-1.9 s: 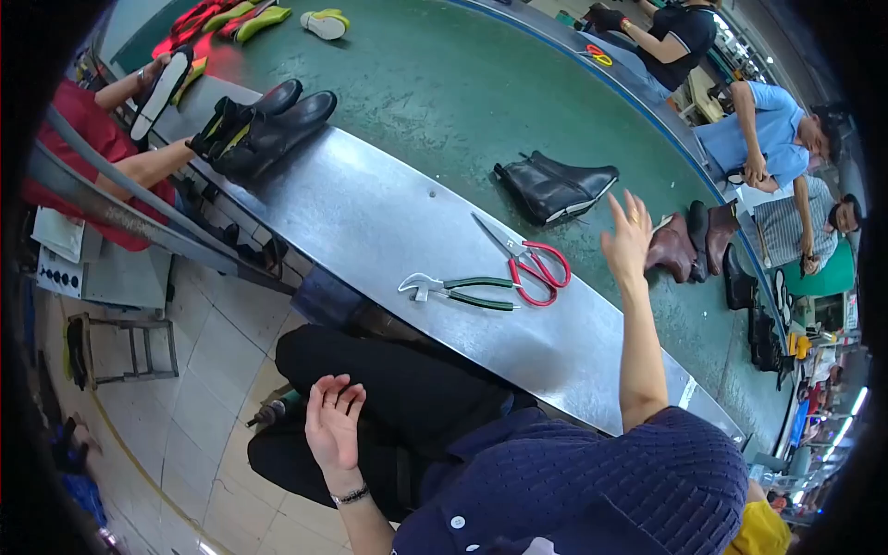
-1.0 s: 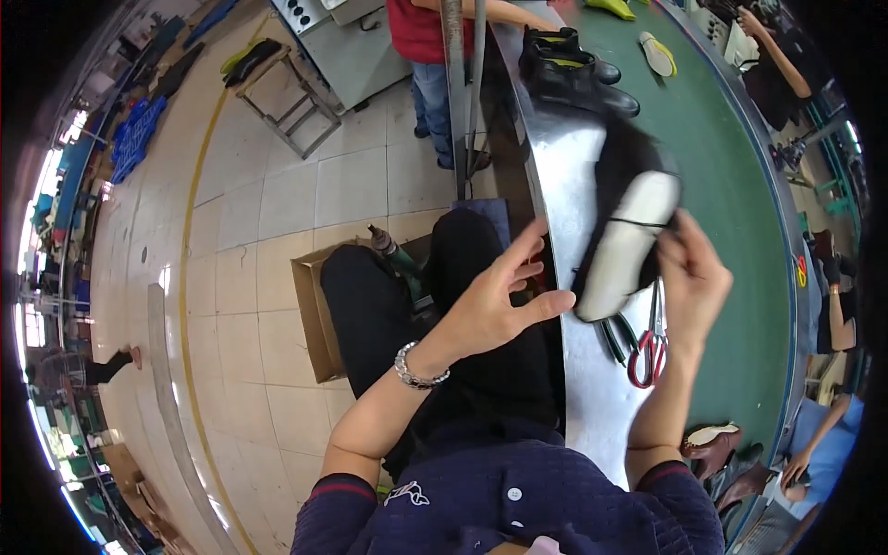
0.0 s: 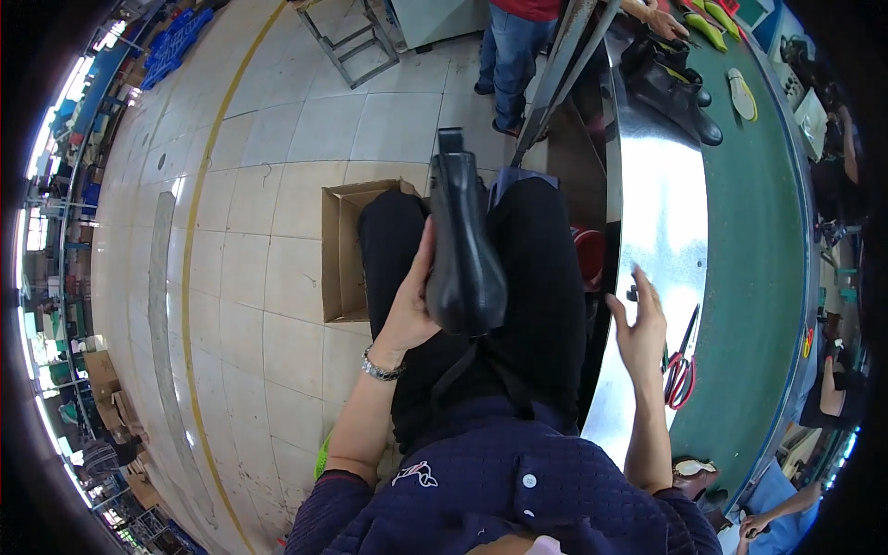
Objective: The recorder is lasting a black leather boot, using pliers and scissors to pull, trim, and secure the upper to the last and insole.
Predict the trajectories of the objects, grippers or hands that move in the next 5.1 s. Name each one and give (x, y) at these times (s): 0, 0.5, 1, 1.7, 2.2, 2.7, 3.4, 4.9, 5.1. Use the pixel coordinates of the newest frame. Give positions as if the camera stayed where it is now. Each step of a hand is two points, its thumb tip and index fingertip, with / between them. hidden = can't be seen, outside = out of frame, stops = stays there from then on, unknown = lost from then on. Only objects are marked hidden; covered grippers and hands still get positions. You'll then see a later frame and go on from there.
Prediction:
black leather boot on a last: (463, 243) (424, 250) (459, 222) (451, 212) (454, 218) (453, 220) stops
green-handled lasting pliers: (635, 294) (651, 306) (566, 214) (513, 188) (521, 117) (472, 146) (625, 222) (638, 247) (638, 247)
red-handled scissors: (681, 366) (681, 366) (681, 366) (681, 366) (681, 366) (681, 366) (681, 366) (621, 309) (519, 294)
black tie string: (519, 219) (416, 209) (462, 183) (451, 188) (456, 188) (452, 187) (462, 184) (451, 174) (448, 179)
left hand: (470, 316)/(425, 224) (419, 229)/(419, 217) (443, 180)/(418, 159) (428, 173)/(429, 152) (426, 182)/(439, 154) (423, 173)/(434, 155) (474, 190)/(432, 145) (444, 223)/(422, 191) (441, 231)/(416, 201)
right hand: (612, 304)/(633, 272) (651, 326)/(661, 310) (570, 237)/(558, 183) (511, 210)/(501, 156) (519, 161)/(489, 95) (496, 174)/(465, 113) (618, 237)/(637, 191) (643, 355)/(607, 335) (560, 319)/(505, 329)

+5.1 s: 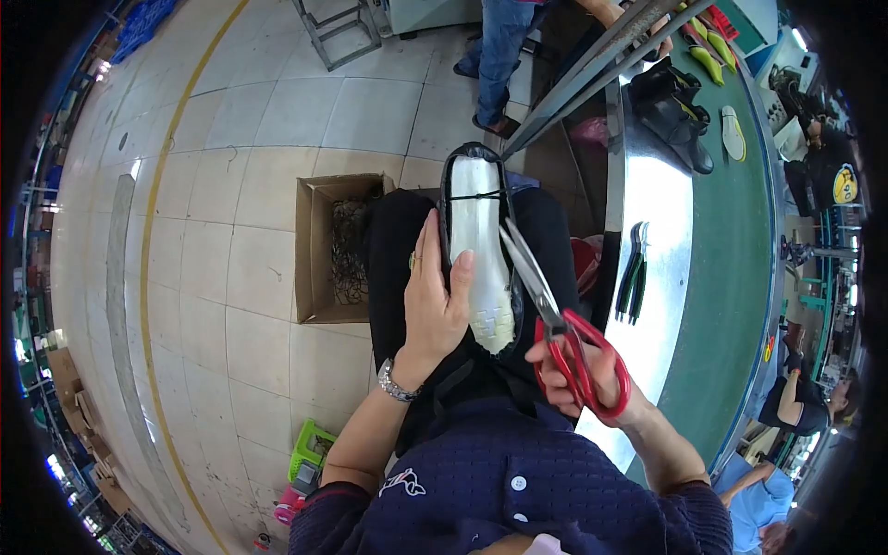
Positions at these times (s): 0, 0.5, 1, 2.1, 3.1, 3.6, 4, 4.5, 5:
black leather boot on a last: (480, 250) (485, 254) (512, 254) (525, 279) (526, 317) (522, 317) (514, 326) (515, 317) (516, 284)
green-handled lasting pliers: (634, 269) (634, 269) (634, 269) (634, 269) (637, 260) (565, 367) (561, 356) (566, 358) (627, 324)
red-handled scissors: (559, 330) (598, 317) (654, 358) (667, 358) stops
black tie string: (475, 197) (490, 184) (428, 198) hidden hidden hidden hidden hidden hidden
left hand: (470, 255)/(433, 216) (479, 201)/(457, 157) (345, 189)/(356, 172) (500, 344)/(471, 253) (522, 277)/(506, 264) (517, 282)/(498, 277) (514, 290)/(497, 290) (498, 266)/(493, 277) (509, 355)/(480, 249)
right hand: (599, 355)/(533, 356) (596, 337)/(580, 357) (648, 375)/(662, 371) (518, 342)/(549, 267) (634, 249)/(648, 249) (553, 353)/(540, 375) (549, 361)/(569, 369) (546, 344)/(550, 370) (631, 305)/(604, 297)

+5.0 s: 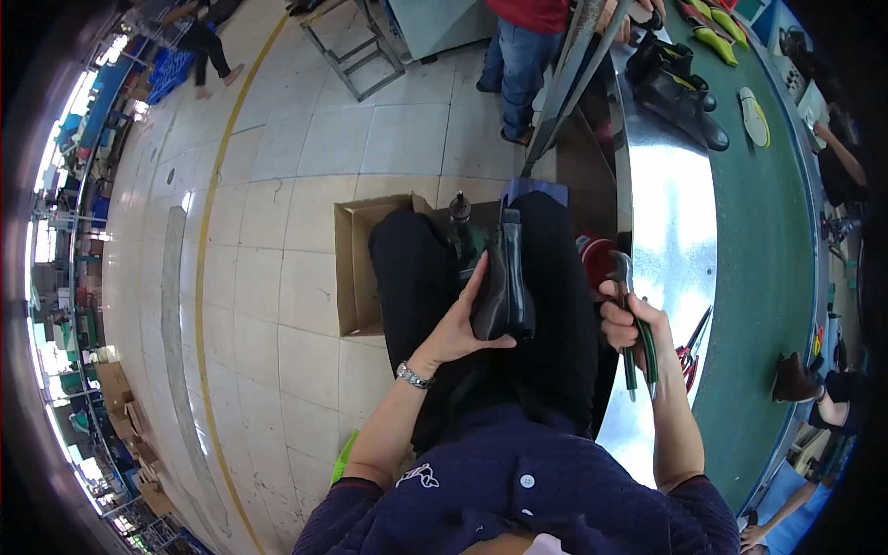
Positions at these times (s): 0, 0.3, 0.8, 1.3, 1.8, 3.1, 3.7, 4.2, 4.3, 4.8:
black leather boot on a last: (504, 282) (452, 265) (472, 252) (530, 176) (532, 172) (519, 170) stops
green-handled lasting pliers: (631, 316) (621, 348) (618, 324) (634, 255) (585, 178) (590, 135) (567, 154) (559, 200) (550, 199) (547, 140)
left hand: (512, 355)/(480, 254) (452, 270)/(442, 245) (459, 204)/(418, 181) (542, 167)/(540, 151) (535, 201)/(520, 136) (528, 202)/(528, 158) (526, 197)/(528, 161) (500, 167)/(503, 135) (497, 163)/(499, 132) (495, 204)/(493, 159)
right hand: (632, 296)/(603, 290) (607, 355)/(605, 329) (602, 337)/(606, 302) (623, 278)/(630, 232) (583, 205)/(571, 167) (587, 169)/(589, 124) (576, 183)/(570, 130) (556, 218)/(547, 188) (544, 217)/(537, 195) (550, 188)/(538, 130)

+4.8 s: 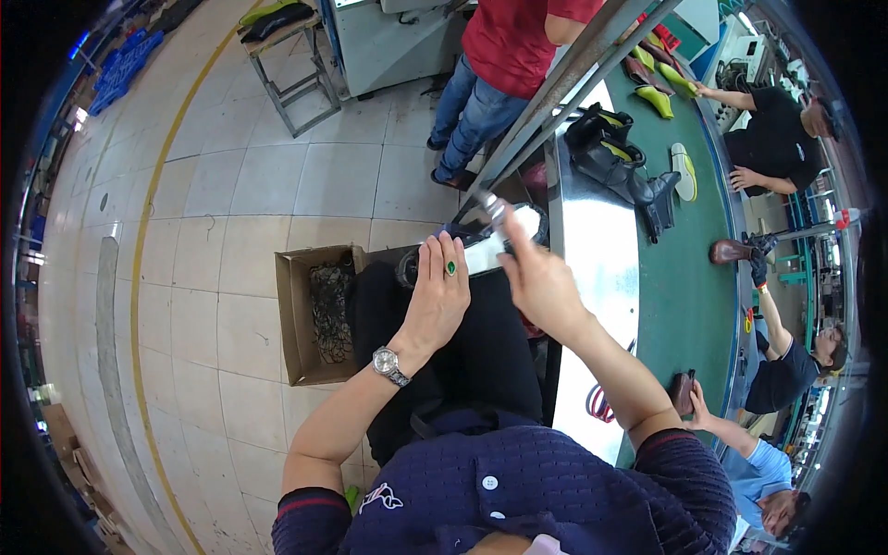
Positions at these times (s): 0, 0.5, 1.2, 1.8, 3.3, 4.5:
black leather boot on a last: (475, 253) (467, 253) (458, 287) (423, 325) (433, 324) (437, 318)
green-handled lasting pliers: (506, 236) (475, 243) (499, 269) (457, 344) (421, 288) (447, 355)
left hand: (451, 280)/(451, 241) (431, 290)/(425, 240) (423, 314)/(406, 259) (396, 338)/(393, 324) (423, 308)/(409, 276) (410, 336)/(407, 305)
right hand: (502, 270)/(496, 219) (481, 268)/(482, 210) (502, 286)/(494, 248) (471, 370)/(450, 326) (451, 300)/(409, 265) (488, 341)/(426, 353)

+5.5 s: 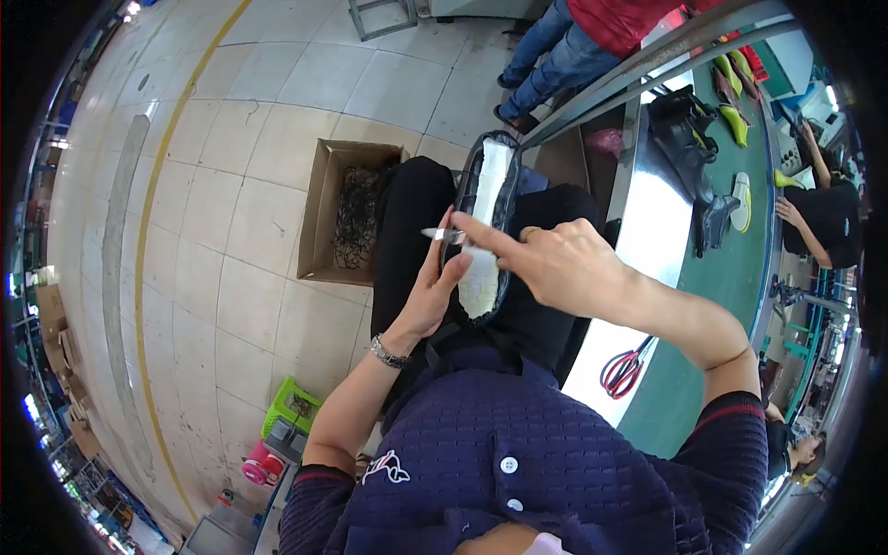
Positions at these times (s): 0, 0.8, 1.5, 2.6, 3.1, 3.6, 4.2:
black leather boot on a last: (486, 222) (494, 232) (499, 311) (495, 327) (513, 341) (566, 276) (594, 270)
green-handled lasting pliers: (479, 241) (633, 228) (549, 361) (538, 360) (610, 349) (653, 328) (653, 328)
left hand: (466, 258)/(450, 217) (504, 274)/(488, 191) (504, 291)/(499, 266) (498, 299)/(493, 276) (482, 251)/(522, 303) (593, 392)/(581, 345) (604, 404)/(593, 359)
right hand: (513, 264)/(467, 215) (599, 238)/(589, 213) (533, 347)/(525, 372) (519, 364)/(543, 379) (598, 333)/(599, 343) (603, 265)/(584, 238) (595, 261)/(593, 216)

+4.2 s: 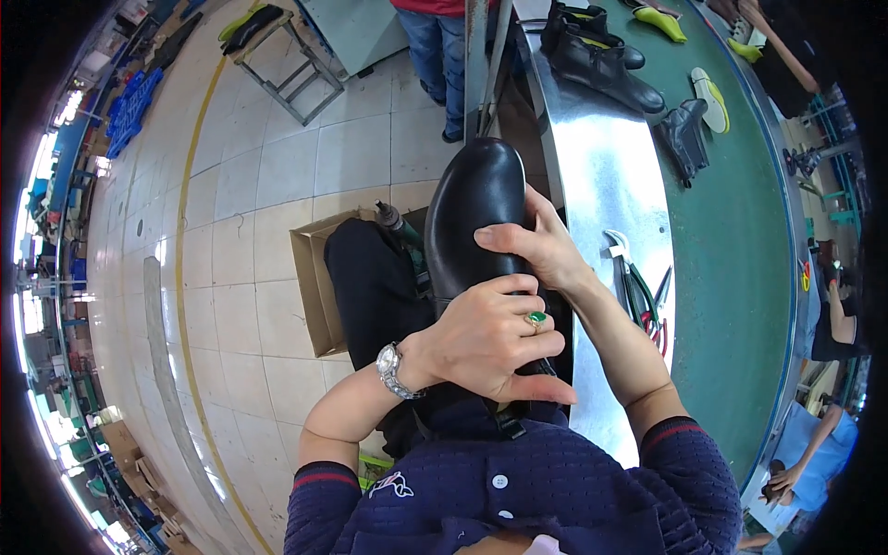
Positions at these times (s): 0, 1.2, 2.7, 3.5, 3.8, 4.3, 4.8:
black leather boot on a last: (483, 250) (486, 248) (386, 247) (391, 263) (389, 249) stops
green-handled lasting pliers: (631, 280) (631, 280) (347, 259) (304, 286) (400, 308) (398, 294) (316, 295)
left hand: (566, 401)/(536, 350) (452, 270)/(483, 264) (421, 311)/(421, 286) (381, 299)/(412, 272) (359, 279)/(405, 259) (370, 278)/(420, 264) (382, 275)/(422, 266)
right hand: (477, 240)/(474, 193) (495, 322)/(478, 338) (418, 184)/(402, 227) (386, 278)/(342, 229) (458, 319)/(427, 270) (471, 277)/(402, 278) (409, 268)/(335, 244)

